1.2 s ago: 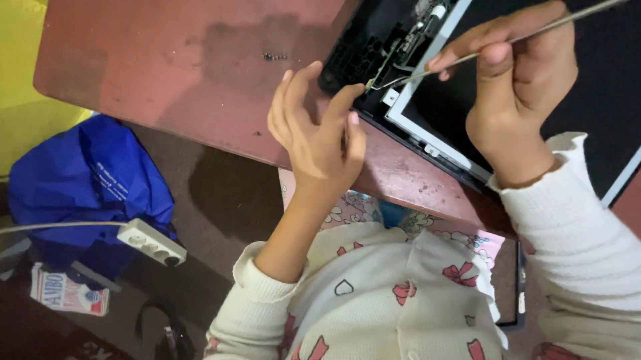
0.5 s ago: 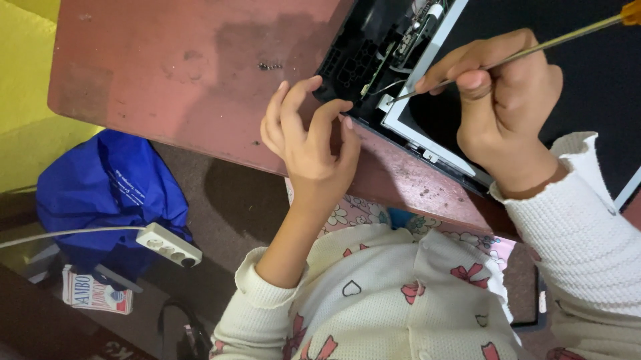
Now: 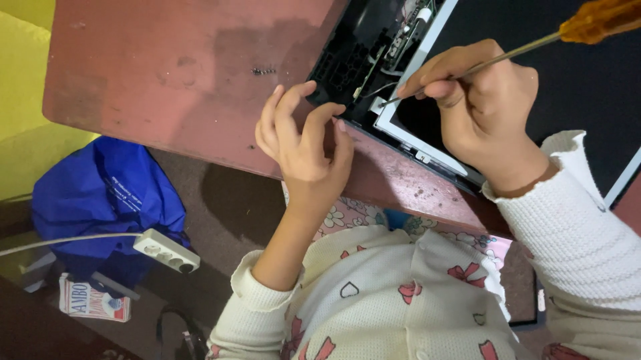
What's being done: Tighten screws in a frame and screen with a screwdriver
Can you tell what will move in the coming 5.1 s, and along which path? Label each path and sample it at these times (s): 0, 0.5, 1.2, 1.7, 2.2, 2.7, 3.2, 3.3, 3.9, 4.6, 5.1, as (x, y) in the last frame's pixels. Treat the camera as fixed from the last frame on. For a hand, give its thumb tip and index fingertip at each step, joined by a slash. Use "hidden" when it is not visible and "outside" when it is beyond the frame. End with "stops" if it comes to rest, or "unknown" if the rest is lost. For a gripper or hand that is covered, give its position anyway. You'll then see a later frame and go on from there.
orange-handled screwdriver: (549, 39) (539, 32) (548, 39) (527, 54) (518, 76) (511, 69) (506, 67) (518, 87) (537, 87) (529, 58) (513, 40)
left hand: (334, 121)/(340, 112) (332, 121)/(341, 113) (333, 120)/(340, 111) (335, 120)/(342, 112) (336, 123)/(341, 114) (367, 114)/(376, 104) (389, 102)/(390, 103) (395, 101)/(390, 105) (373, 101)/(379, 114) (369, 108)/(379, 96) (383, 106)/(382, 105)
right hand: (439, 85)/(428, 75) (417, 81)/(424, 73) (429, 86)/(404, 80) (422, 89)/(400, 92) (406, 103)/(402, 100) (397, 99)/(400, 102) (407, 97)/(401, 101) (416, 100)/(400, 101) (405, 109)/(392, 106) (400, 100)/(394, 102) (388, 100)/(395, 100)

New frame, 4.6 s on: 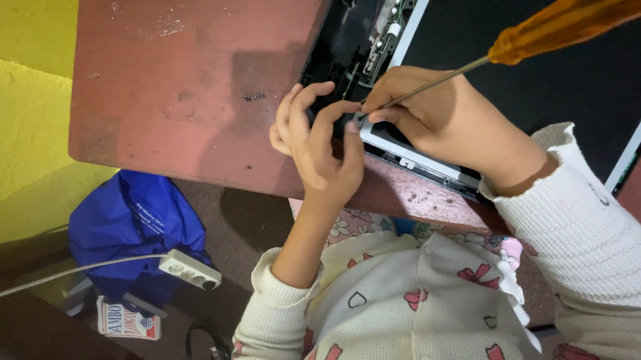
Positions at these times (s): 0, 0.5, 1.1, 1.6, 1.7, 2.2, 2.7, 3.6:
orange-handled screwdriver: (489, 59) (472, 43) (444, 56) (449, 61) (445, 62) (442, 62) (431, 81) (445, 80)
left hand: (348, 120)/(357, 108) (362, 117)/(363, 116) (354, 116)/(364, 113) (366, 115)/(364, 113) (362, 114)/(365, 113) (350, 113)/(364, 109) (358, 115)/(361, 108) (355, 119)/(360, 110)
right hand: (374, 110)/(369, 113) (363, 112)/(372, 111) (391, 102)/(372, 101) (379, 98)/(380, 100) (379, 100)/(378, 102) (389, 105)/(374, 100) (374, 109)/(372, 108) (372, 112)/(376, 110)

